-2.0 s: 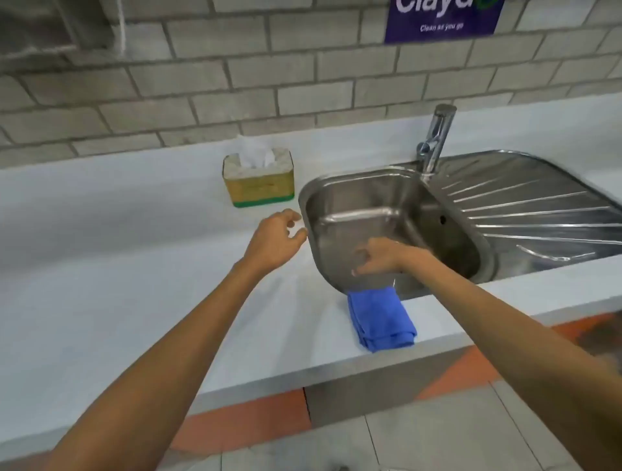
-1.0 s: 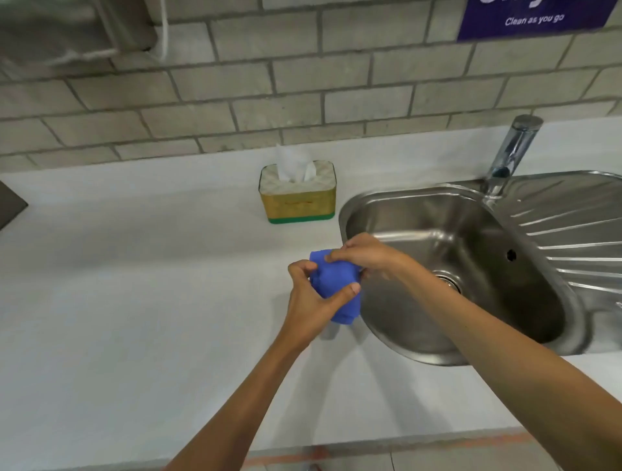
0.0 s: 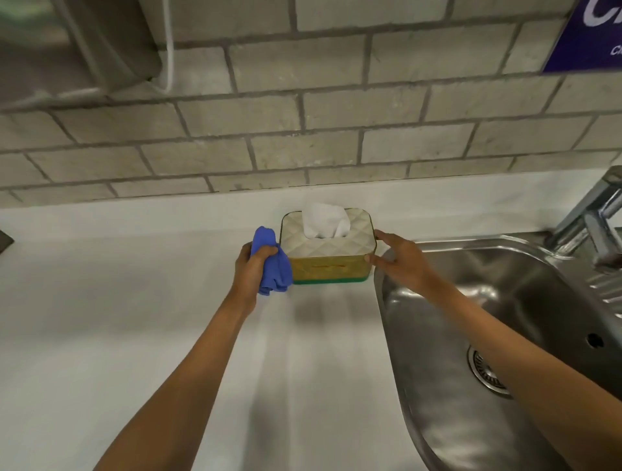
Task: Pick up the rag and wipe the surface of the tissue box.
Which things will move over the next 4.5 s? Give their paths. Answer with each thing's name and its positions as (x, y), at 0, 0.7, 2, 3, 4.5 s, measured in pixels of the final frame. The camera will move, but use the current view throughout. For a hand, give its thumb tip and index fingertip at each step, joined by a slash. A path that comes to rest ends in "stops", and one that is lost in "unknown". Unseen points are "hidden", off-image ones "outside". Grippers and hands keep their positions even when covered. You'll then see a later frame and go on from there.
blue rag: (272, 262) (246, 347) (262, 278) (332, 294) (283, 309)
yellow and green tissue box: (328, 249) (320, 318) (324, 280) (313, 279) (318, 286)
left hand: (273, 248)/(273, 249) (248, 326)/(247, 315) (275, 267)/(247, 255) (339, 313)/(330, 292) (292, 303)/(281, 294)
right hand: (365, 256)/(368, 232) (363, 353)/(377, 306) (346, 264)/(352, 240) (347, 264)/(353, 240) (344, 284)/(358, 235)

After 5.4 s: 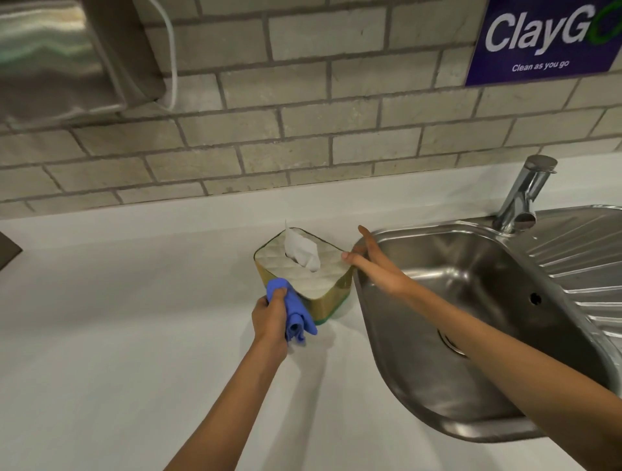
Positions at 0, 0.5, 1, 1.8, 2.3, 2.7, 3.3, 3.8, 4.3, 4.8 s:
blue rag: (293, 311) (262, 290) (275, 321) (254, 284) (253, 286) (257, 293) (242, 276) (248, 250) (314, 270) (309, 281)
left hand: (284, 287)/(286, 298) (279, 278)/(262, 274) (277, 295)/(272, 310) (261, 266)/(249, 271) (263, 264)/(257, 276) (267, 274)/(261, 284) (250, 249)/(249, 263) (258, 241)/(249, 239) (321, 284)/(314, 262) (313, 299)/(308, 276)
right hand: (340, 253)/(357, 227) (340, 281)/(359, 249) (326, 219)/(331, 214) (348, 245)/(350, 254) (352, 286)/(361, 241) (347, 291)/(334, 238) (328, 254)/(324, 259) (332, 244)/(324, 253) (330, 250)/(327, 261) (327, 253)/(325, 261)

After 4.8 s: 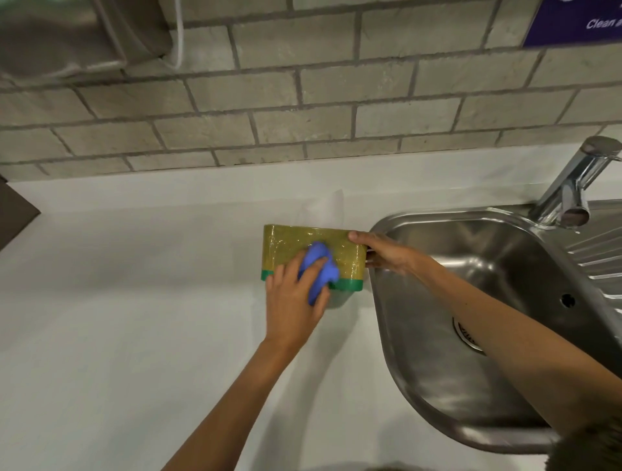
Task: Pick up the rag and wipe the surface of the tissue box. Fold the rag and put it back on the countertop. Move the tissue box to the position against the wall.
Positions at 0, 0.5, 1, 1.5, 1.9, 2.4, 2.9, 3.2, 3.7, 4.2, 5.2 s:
blue rag: (320, 268) (295, 252) (281, 239) (288, 274) (318, 283) (272, 282) (274, 290) (287, 307) (389, 347) (453, 431) (479, 463)
left hand: (323, 287)/(319, 262) (310, 259)/(297, 246) (296, 241)/(281, 236) (302, 279)/(290, 270) (328, 298)/(320, 275) (258, 267)/(256, 271) (258, 275)/(258, 282) (282, 290)/(272, 294) (402, 354)/(384, 321) (475, 455)/(472, 447) (291, 295)/(292, 289)
right hand: (340, 238)/(338, 246) (343, 239)/(339, 244) (339, 242)/(336, 244) (334, 245)/(344, 233) (327, 243)/(330, 236) (344, 282)/(357, 228) (337, 290)/(360, 223) (353, 277)/(366, 246) (404, 354)/(404, 347) (473, 440)/(465, 413) (371, 230)/(366, 225)

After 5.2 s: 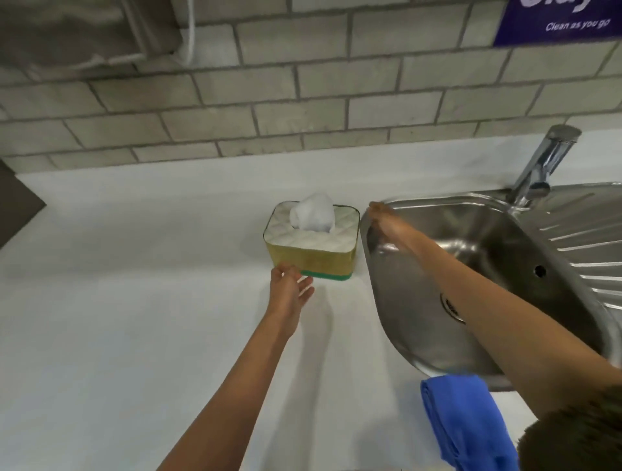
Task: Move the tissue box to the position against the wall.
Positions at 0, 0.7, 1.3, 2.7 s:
yellow and green tissue box: (312, 241) (304, 222) (301, 217) (320, 194)
left hand: (296, 265)/(295, 261) (266, 208)/(288, 216) (275, 225)/(286, 229) (284, 186)/(289, 188)
right hand: (365, 208)/(360, 205) (333, 225)/(332, 233) (338, 188)/(335, 195) (355, 193)/(359, 191)

